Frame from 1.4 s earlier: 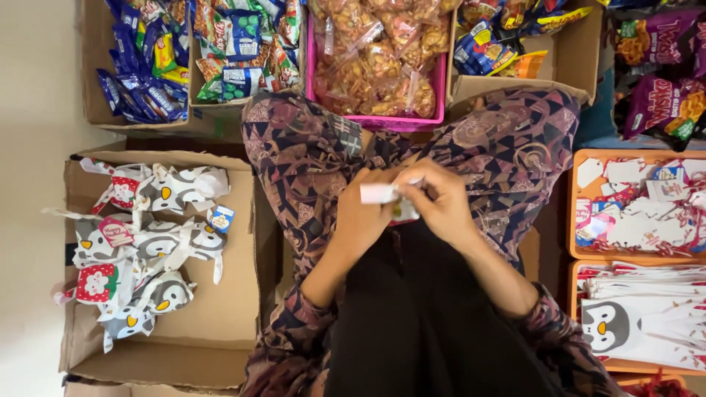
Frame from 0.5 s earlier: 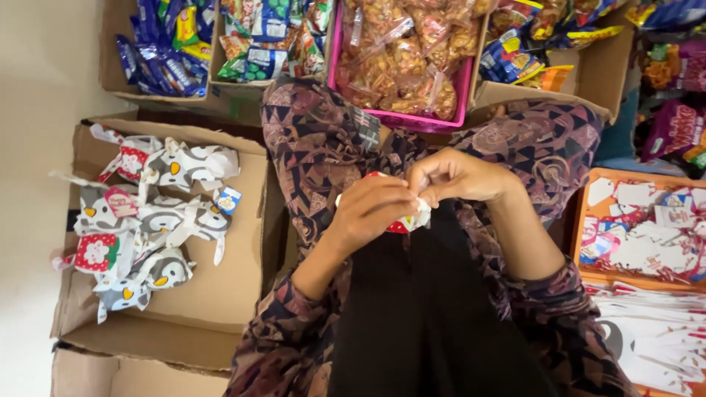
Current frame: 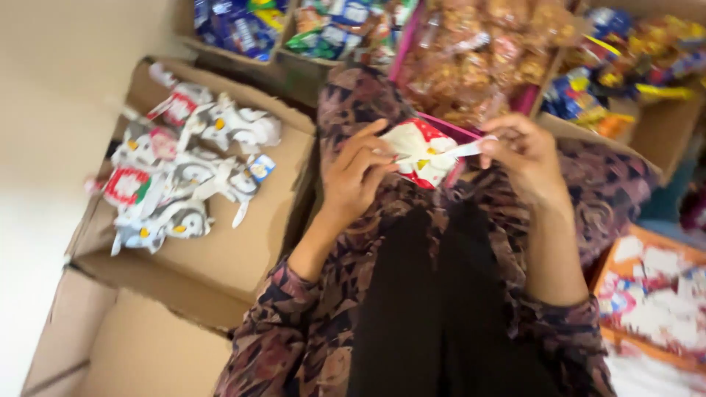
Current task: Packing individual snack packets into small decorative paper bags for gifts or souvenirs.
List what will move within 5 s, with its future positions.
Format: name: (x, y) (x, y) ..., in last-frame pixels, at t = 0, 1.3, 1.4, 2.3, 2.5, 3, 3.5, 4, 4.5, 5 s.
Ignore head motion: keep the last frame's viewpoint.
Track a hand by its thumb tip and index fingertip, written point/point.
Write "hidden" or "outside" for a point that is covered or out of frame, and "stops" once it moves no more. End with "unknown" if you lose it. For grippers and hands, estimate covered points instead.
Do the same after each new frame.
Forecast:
strawberry-print gift bag: (422, 153) (181, 95) stops
penguin-print gift bag: outside outside outside outside outside (550, 205) (503, 182) (462, 125) (456, 80) (443, 94)
left hand: (398, 159)/(389, 162) (440, 149)/(447, 130) (444, 149)/(448, 128) (446, 164)/(441, 143) (506, 187)/(515, 165) (560, 175)/(557, 166) (492, 163)/(525, 153) (446, 122)/(458, 116) (431, 89)/(436, 77) (431, 81)/(440, 68)
right hand: (482, 146)/(485, 125) (667, 266)/(662, 261) (700, 309)/(697, 305) outside outside (577, 227)/(562, 220) (518, 166)/(512, 162) (481, 114)/(482, 115) (489, 56)/(490, 40) (518, 49)/(549, 17)

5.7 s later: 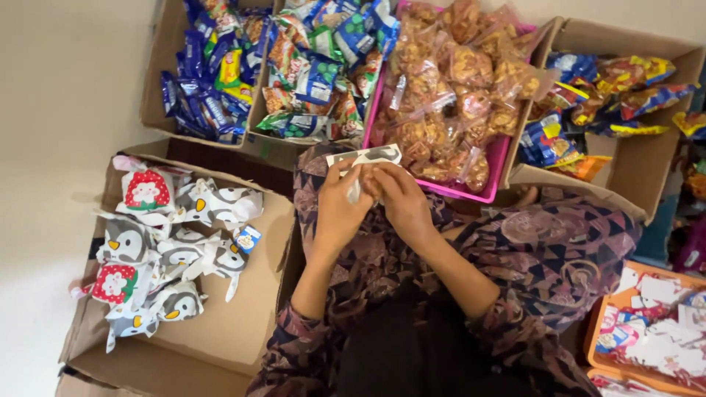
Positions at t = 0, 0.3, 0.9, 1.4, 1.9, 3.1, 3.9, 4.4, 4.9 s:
penguin-print gift bag: (364, 165) (325, 173) (332, 176) (324, 177) (307, 172) (231, 106) (329, 238) (360, 283) (348, 295)
clear packet of brown snacks: (370, 182) (353, 181) (320, 180) hidden hidden hidden hidden hidden hidden
blue and green snack packet: (300, 126) (300, 126) (302, 91) (334, 196) (316, 185) (223, 83) (297, 191) (355, 275) (361, 293)
dark blue snack packet: hidden hidden hidden hidden hidden (197, 106) (280, 184) (374, 271) (354, 269)
left hand: (370, 192)/(365, 164) (337, 195)/(329, 160) (311, 197)/(304, 161) (307, 201)/(310, 168) (289, 195)/(296, 156) (210, 107)/(195, 109) (356, 253)/(335, 223) (344, 284)/(347, 258) (345, 292)/(335, 260)
right hand: (378, 182)/(371, 169) (339, 179)/(338, 171) (315, 104)/(314, 84) (340, 183)/(331, 190) (316, 174)/(305, 151) (232, 82)/(250, 85) (339, 249)/(344, 224) (383, 268)/(371, 262) (367, 276)/(365, 265)

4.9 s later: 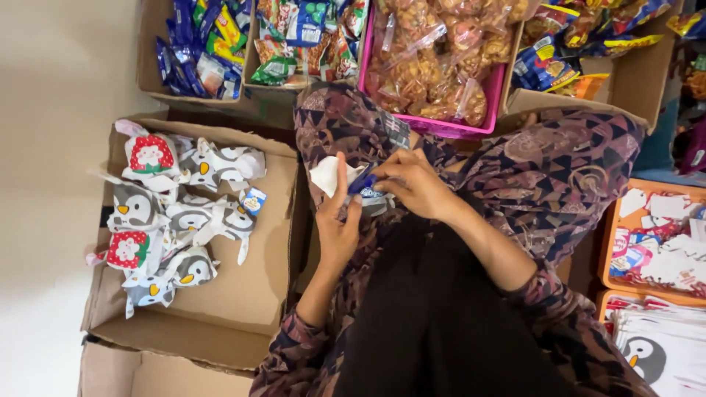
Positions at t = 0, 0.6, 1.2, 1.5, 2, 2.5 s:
penguin-print gift bag: (359, 195) (341, 204) (341, 216) (343, 208) (350, 200) (376, 191)
blue and green snack packet: (372, 197) (349, 205) (343, 213) (340, 206) hidden hidden
dark blue snack packet: (362, 182) (345, 191) (337, 198) (334, 193) hidden hidden
left hand: (355, 195)/(343, 158) (331, 192)/(306, 163) (326, 201)/(308, 169) (322, 192)/(296, 165) (371, 203)/(369, 180) (378, 183)/(378, 165)
right hand: (375, 187)/(372, 178) (353, 196)/(346, 187) (347, 204)/(342, 178) (346, 200)/(343, 190) (365, 195)/(352, 196) (384, 197)/(373, 181)

